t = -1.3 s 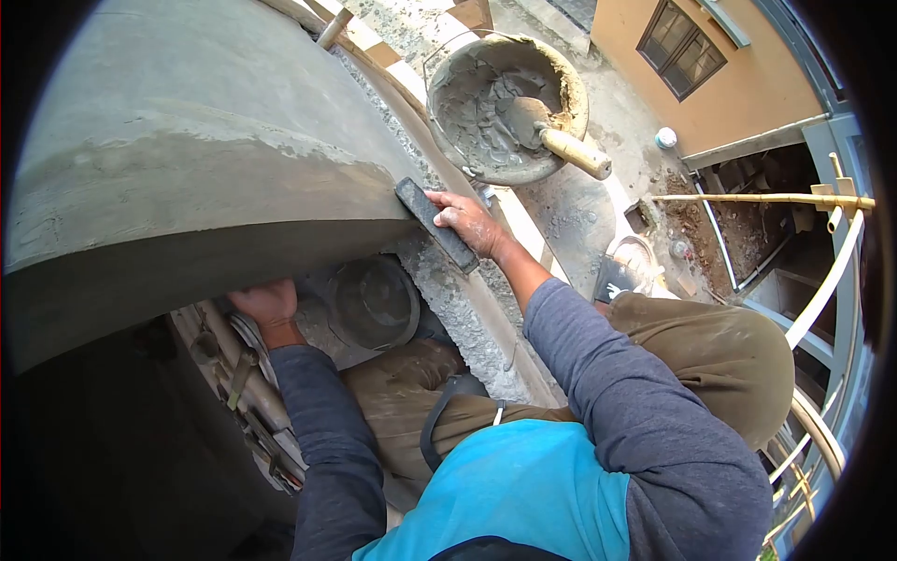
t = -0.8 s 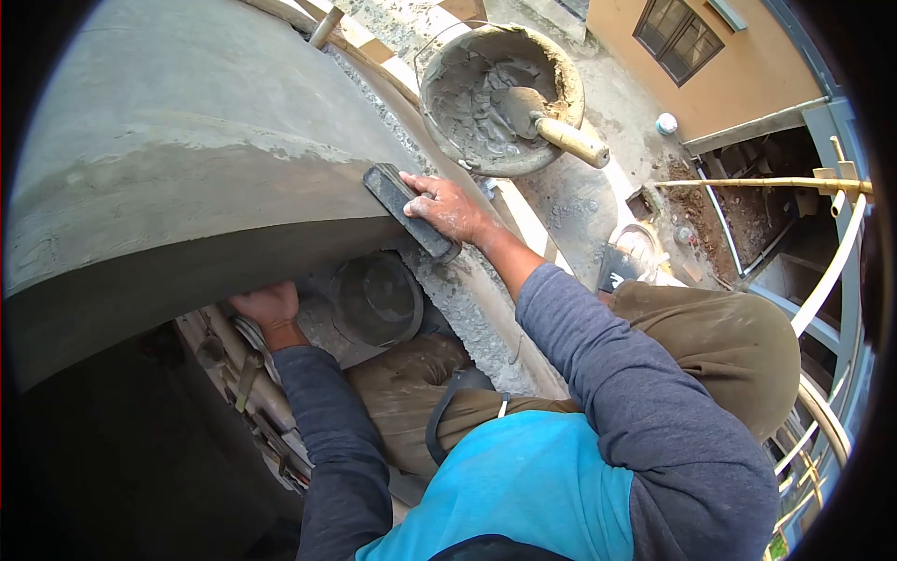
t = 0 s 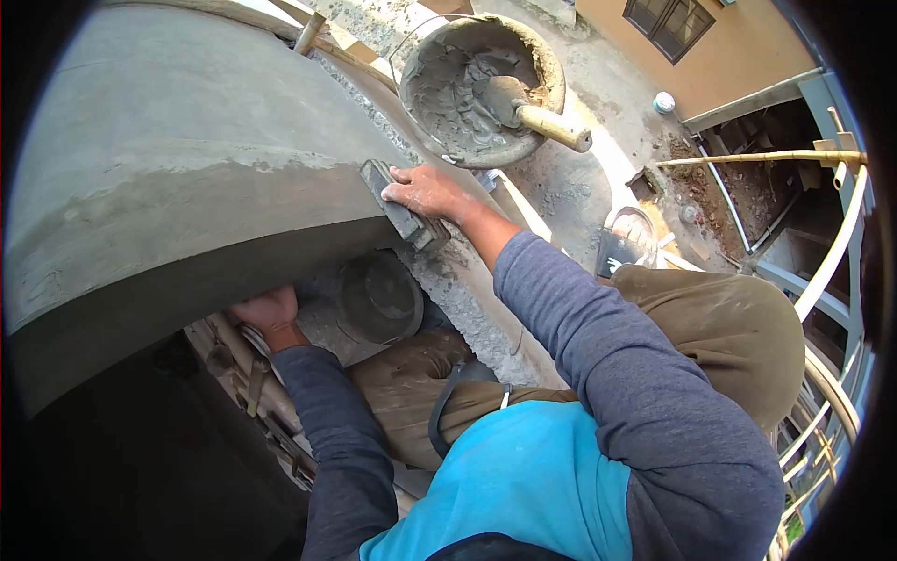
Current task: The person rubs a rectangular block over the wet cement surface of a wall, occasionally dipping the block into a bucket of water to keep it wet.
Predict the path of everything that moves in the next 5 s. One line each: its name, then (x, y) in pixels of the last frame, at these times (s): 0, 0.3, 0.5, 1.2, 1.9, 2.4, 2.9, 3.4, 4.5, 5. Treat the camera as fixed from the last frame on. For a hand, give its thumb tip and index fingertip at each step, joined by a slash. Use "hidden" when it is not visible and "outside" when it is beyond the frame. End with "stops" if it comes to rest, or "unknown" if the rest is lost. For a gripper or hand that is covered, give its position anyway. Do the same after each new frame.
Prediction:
dark gray rectangular rubbing block: (402, 205) (395, 214) (420, 214) (447, 224) (365, 302) (375, 301) (378, 315) (376, 199) hidden (263, 175)
left hand: (220, 279)/(229, 242) (218, 280)/(229, 242) (215, 275)/(226, 235) (209, 285)/(214, 255) (187, 359)/(197, 338) (195, 383)/(199, 360) (207, 363)/(214, 319) (224, 308)/(251, 255) (220, 346)/(235, 289) (231, 381)/(244, 333)
right hand: (384, 185)/(388, 160) (384, 196)/(391, 170) (402, 193)/(415, 167) (441, 205)/(443, 189) (376, 309)/(377, 294) (381, 304)/(381, 285) (399, 337)/(378, 283) (377, 240)/(406, 138) unknown

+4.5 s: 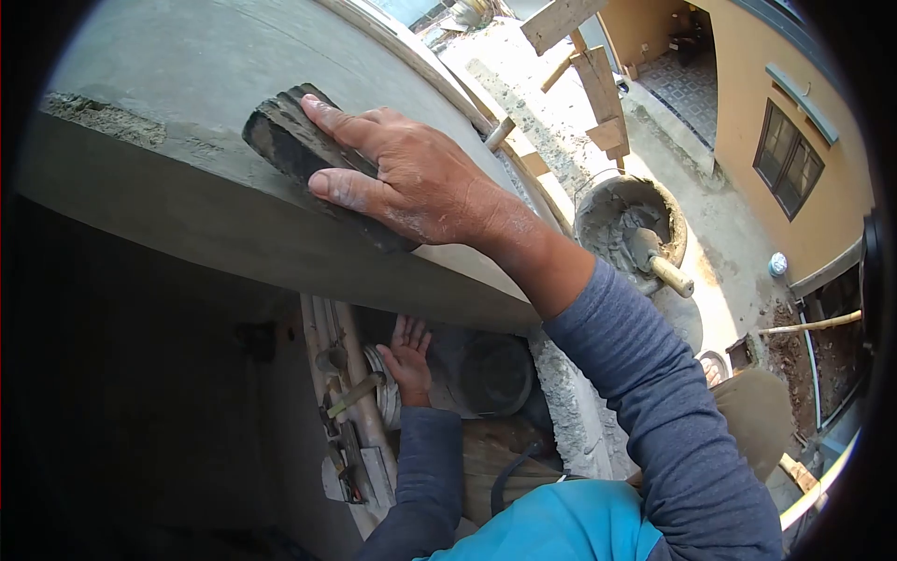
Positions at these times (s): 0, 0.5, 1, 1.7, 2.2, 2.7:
dark gray rectangular rubbing block: (328, 167) (487, 243) (476, 242) (502, 254) (452, 265) (457, 270)
left hand: (374, 342)/(401, 311) (357, 373)/(383, 347) (371, 368)/(397, 346) (374, 366)/(399, 346) (377, 363)/(403, 343) (379, 361)/(405, 343)
right hand: (319, 185)/(319, 102) (464, 214)/(475, 185) (457, 224)/(468, 198) (482, 233)/(493, 210) (442, 258)/(450, 215) (446, 259)/(454, 206)

